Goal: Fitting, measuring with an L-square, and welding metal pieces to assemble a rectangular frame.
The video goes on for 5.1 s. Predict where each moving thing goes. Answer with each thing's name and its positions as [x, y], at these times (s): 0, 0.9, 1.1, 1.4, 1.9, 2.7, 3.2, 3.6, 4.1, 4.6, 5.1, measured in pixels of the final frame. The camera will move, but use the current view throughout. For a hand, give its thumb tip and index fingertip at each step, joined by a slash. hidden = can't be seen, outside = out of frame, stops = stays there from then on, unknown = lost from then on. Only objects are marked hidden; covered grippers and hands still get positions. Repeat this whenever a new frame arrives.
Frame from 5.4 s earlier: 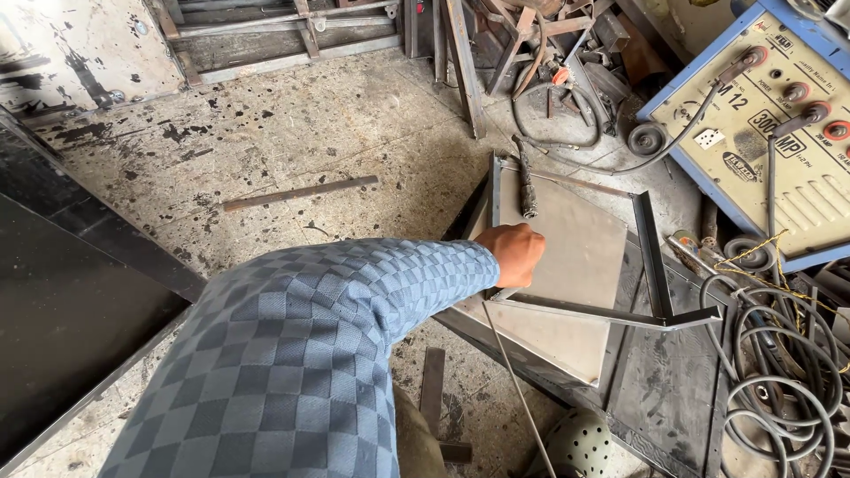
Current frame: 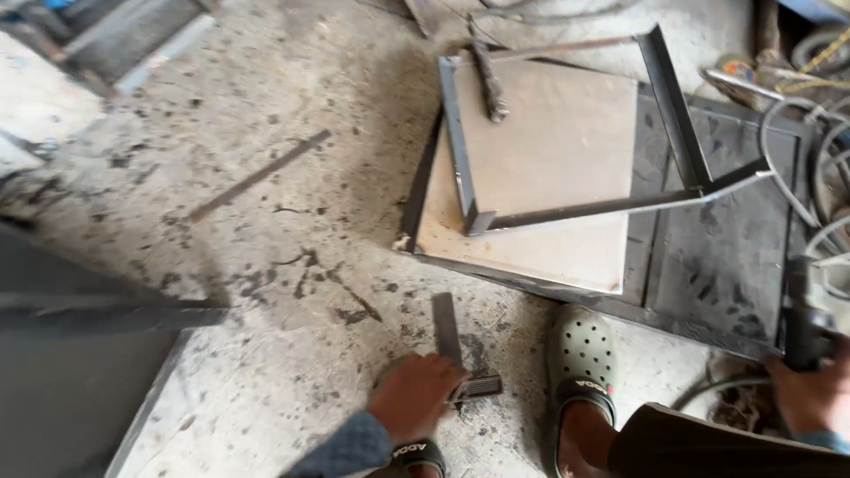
metal L-square: [452, 348] [460, 368] [445, 371] [416, 378] [442, 403] [560, 335] [538, 329] [537, 327] [558, 322] [570, 346] [531, 321]
welding electrode holder: [801, 316] [748, 338] [766, 336] [804, 345] [748, 351] stops
square steel sheet tray: [534, 173] [534, 173] [534, 173] [534, 173] [534, 173] [534, 173] [534, 173] [534, 173] [534, 173] [513, 189] [520, 190]
left hand: [449, 413]/[459, 377] [473, 438]/[478, 411] [470, 436]/[471, 415] [481, 442]/[484, 421] [489, 454]/[491, 447] [442, 475]/[447, 462] [440, 475]/[443, 467] [439, 473]/[442, 467] [428, 459]/[433, 449] [407, 333]/[388, 281] [431, 361]/[408, 302]
right hand: [759, 358]/[801, 359] [708, 362]/[768, 369] [724, 361]/[774, 375] [776, 322]/[792, 356] [585, 442]/[567, 440] [574, 365]/[526, 322] [561, 339]/[500, 316] [557, 341]/[495, 312] [582, 350]/[513, 303] [604, 379]/[547, 335] [579, 348]/[521, 318]

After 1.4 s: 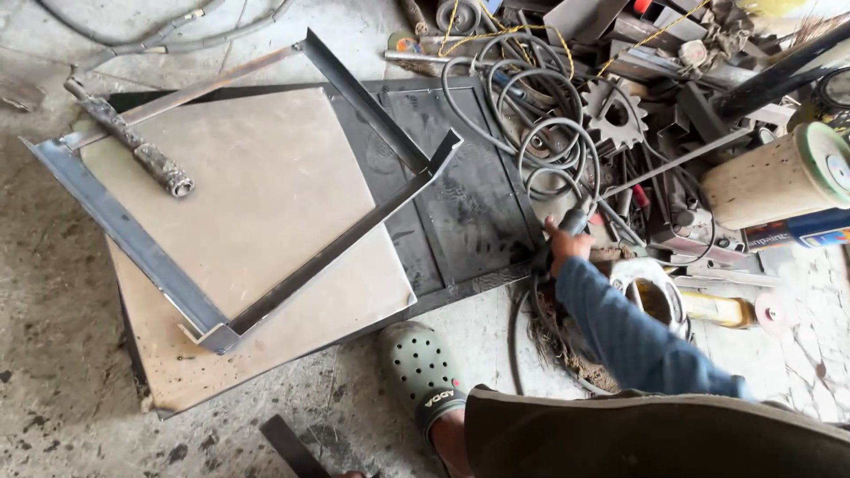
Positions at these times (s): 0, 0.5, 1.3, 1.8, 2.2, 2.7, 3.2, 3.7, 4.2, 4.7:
metal L-square: [299, 454] outside [382, 356] [362, 360] [359, 360] [376, 343] [400, 355] [353, 355] [315, 363] [483, 346]
welding electrode holder: [571, 226] [526, 277] stops
square steel sheet tray: [246, 239] [246, 239] [246, 239] [246, 239] [246, 239] [246, 239] [259, 234] [263, 236] [253, 247] [242, 255]
left hand: [394, 466]/[388, 441] outside outside outside outside outside [238, 444]/[179, 406] [282, 454]/[217, 413] [278, 456]/[220, 413] [283, 444]/[226, 409]
right hand: [550, 216]/[571, 234] [450, 438]/[443, 436] [408, 375]/[345, 364] [389, 354]/[320, 370] [385, 360]/[312, 371] [410, 354]/[325, 350] [440, 368]/[377, 356] [407, 354]/[341, 359] [354, 369]/[296, 364] [530, 388]/[490, 362]

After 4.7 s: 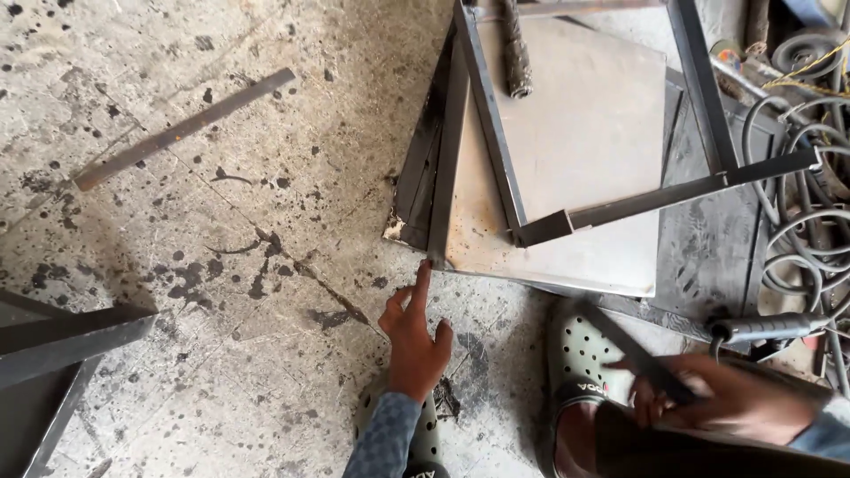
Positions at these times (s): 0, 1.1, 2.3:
metal L-square: [644, 361] [608, 359] [590, 379]
left hand: [444, 324]/[422, 268] [432, 320]/[418, 268] [523, 381]/[493, 315]
right hand: [678, 425]/[639, 378] [593, 361]/[574, 356] [583, 397]/[555, 361]

